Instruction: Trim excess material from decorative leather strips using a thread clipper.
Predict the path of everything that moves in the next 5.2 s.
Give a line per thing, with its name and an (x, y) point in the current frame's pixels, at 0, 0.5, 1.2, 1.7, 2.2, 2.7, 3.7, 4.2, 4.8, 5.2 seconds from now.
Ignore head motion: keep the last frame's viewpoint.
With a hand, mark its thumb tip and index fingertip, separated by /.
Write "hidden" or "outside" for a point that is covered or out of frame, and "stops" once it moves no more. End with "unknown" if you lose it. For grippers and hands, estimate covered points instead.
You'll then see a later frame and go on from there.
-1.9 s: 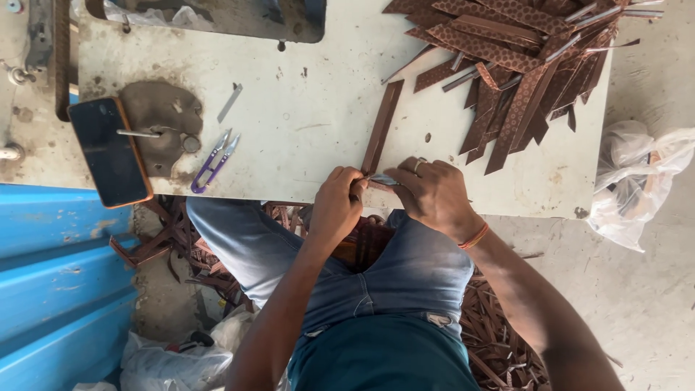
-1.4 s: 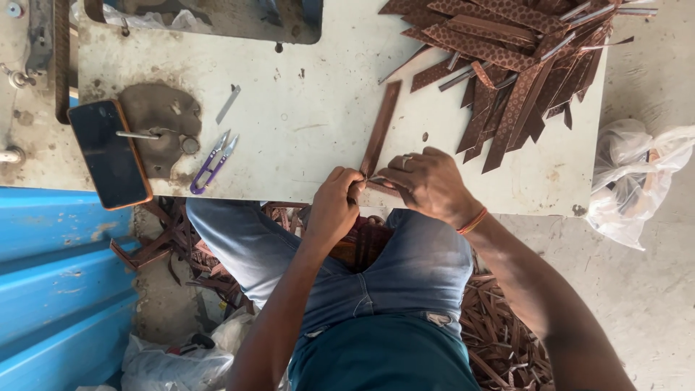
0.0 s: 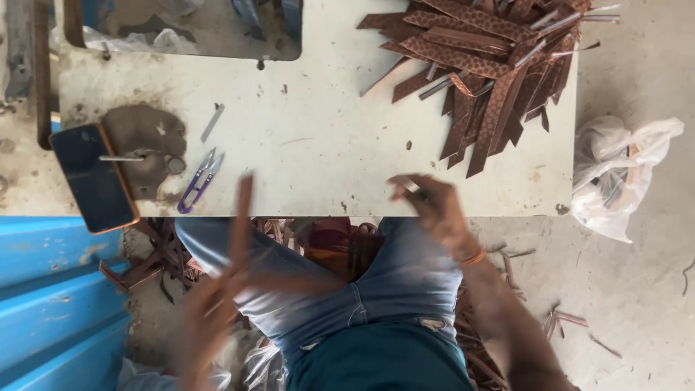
dark green thread clipper: (417, 192) (522, 87) (402, 184) (400, 182) (378, 185) (390, 204) (404, 189) (386, 193) stops
L-shaped brown leather strip: (239, 272) (206, 287) (157, 311) stops
L-shaped brown leather strip: hidden hidden (377, 164) (358, 187) (357, 185) (363, 180) stops
left hand: (237, 290)/(245, 287) (333, 258)/(321, 256) (344, 245)/(338, 235) (367, 189)/(362, 182) (354, 203)/(354, 186) (372, 205)/(364, 188) (370, 192)/(363, 197) (370, 194)/(363, 193) stops
right hand: (408, 197)/(394, 191) (506, 80)/(524, 78) (393, 173)/(390, 165) (381, 177)/(395, 179) (373, 191)/(376, 178) (375, 197)/(380, 189) (390, 194)/(398, 176) (391, 195)/(389, 188) (390, 197)/(388, 192) (389, 195)/(385, 188)

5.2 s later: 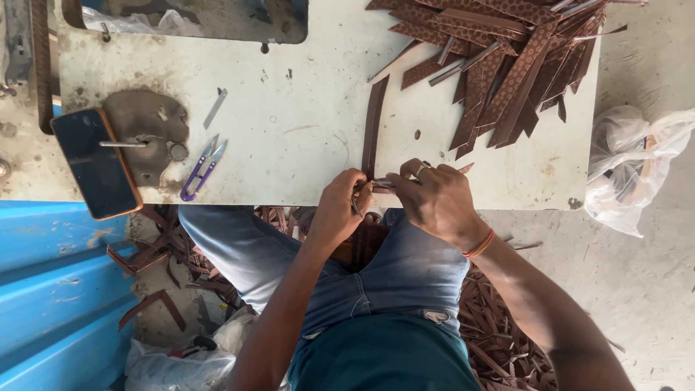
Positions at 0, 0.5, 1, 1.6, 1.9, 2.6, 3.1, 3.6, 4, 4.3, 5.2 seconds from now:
dark green thread clipper: (388, 185) (386, 185) (388, 185) (386, 184) (386, 186) (403, 184) (412, 184) (384, 181) (402, 177) (395, 181) (382, 183)
left hand: (373, 189)/(366, 182) (374, 192)/(367, 182) (375, 196)/(368, 183) (371, 194)/(364, 184) (374, 198)/(367, 185) (376, 185)/(365, 184) (365, 179)/(359, 186) (364, 180)/(360, 180) (360, 183)/(359, 184) (355, 186)/(355, 185) (356, 187)/(352, 185)
right hand: (394, 187)/(390, 180) (401, 185)/(392, 179) (389, 190)/(386, 182) (391, 188)/(389, 177) (395, 186)/(386, 180) (396, 190)/(398, 179) (395, 183)/(401, 169) (385, 183)/(384, 177) (387, 180)/(392, 169) (393, 179)/(393, 179) (381, 184)/(384, 182)

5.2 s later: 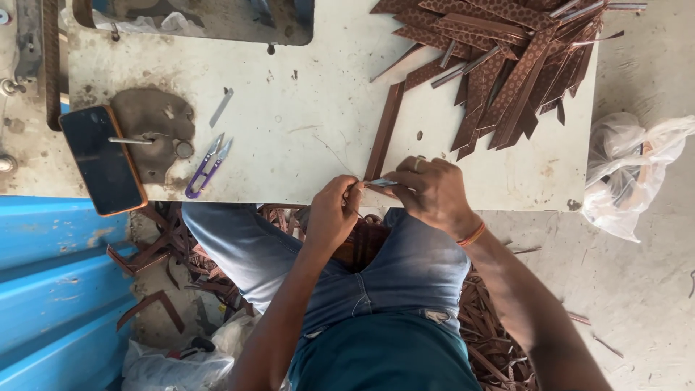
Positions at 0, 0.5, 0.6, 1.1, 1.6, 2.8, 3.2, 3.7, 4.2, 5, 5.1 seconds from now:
dark green thread clipper: (387, 184) (402, 186) (397, 186) (385, 184) (402, 189) (554, 60) (416, 188) (397, 197) (411, 194) stops
L-shaped brown leather strip: hidden hidden hidden hidden hidden hidden (383, 151) (358, 179) (368, 172) stops
left hand: (361, 187)/(357, 185) (350, 190)/(351, 190) (350, 186)/(346, 187) (353, 187)/(349, 188) (352, 185)/(348, 187) (357, 229)/(352, 228) (359, 245)/(358, 243) (360, 188)/(353, 182) (376, 183)/(365, 186) (368, 177)/(363, 177) (367, 183)/(363, 185)
right hand: (386, 184)/(388, 183) (397, 185)/(396, 186) (396, 189)/(396, 184) (381, 189)/(385, 177) (384, 193)/(396, 179) (537, 69)/(556, 65) (420, 177)/(412, 176) (394, 200)/(392, 182) (406, 196)/(412, 186) stops

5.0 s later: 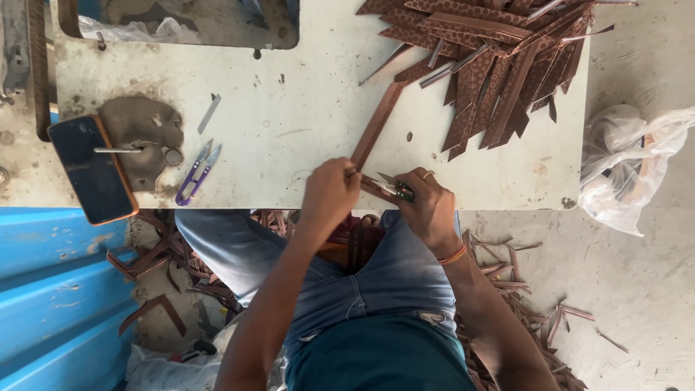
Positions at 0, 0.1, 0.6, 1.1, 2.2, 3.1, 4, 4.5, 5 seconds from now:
dark green thread clipper: (400, 189) (402, 187) (380, 187) (369, 184) (368, 182) (371, 181) (365, 181) (389, 187) (395, 194)
L-shaped brown leather strip: (357, 167) (356, 171) (356, 171) (354, 172) (355, 172) (352, 171) (353, 171) (362, 176) (362, 181)
left hand: (357, 173)/(352, 174) (355, 179)/(352, 181) (355, 183)/(349, 182) (356, 185)/(351, 180) (354, 188)/(347, 179) (349, 185)/(346, 184) (350, 185)/(347, 183) (347, 186)/(345, 183) (347, 251)/(347, 250)
right hand: (397, 192)/(401, 180) (399, 191)/(401, 177) (378, 191)/(376, 178) (380, 183)/(375, 181) (369, 182)/(373, 179) (368, 186)/(367, 173) (364, 183)/(365, 176) (379, 186)/(382, 184) (394, 189)/(390, 184)

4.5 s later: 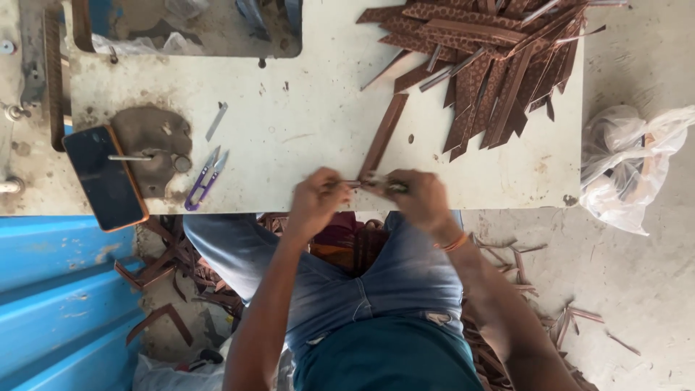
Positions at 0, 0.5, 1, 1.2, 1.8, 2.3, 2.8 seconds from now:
dark green thread clipper: (393, 187) (399, 193) (403, 154) (542, 71) (403, 139) (404, 159) (397, 188)
L-shaped brown leather strip: hidden hidden hidden hidden (367, 149) (364, 157) (364, 163)
left hand: (351, 186)/(349, 183) (351, 252)/(351, 250) (342, 219)/(337, 221) (349, 220)/(341, 217) (397, 249)/(397, 240) (374, 168)/(361, 152) (365, 164)/(356, 169)
right hand: (382, 186)/(386, 184) (398, 188)/(393, 183) (399, 152)/(389, 139) (520, 75)/(541, 67) (403, 122)/(386, 124) (394, 158)/(400, 153) (387, 186)/(387, 183)

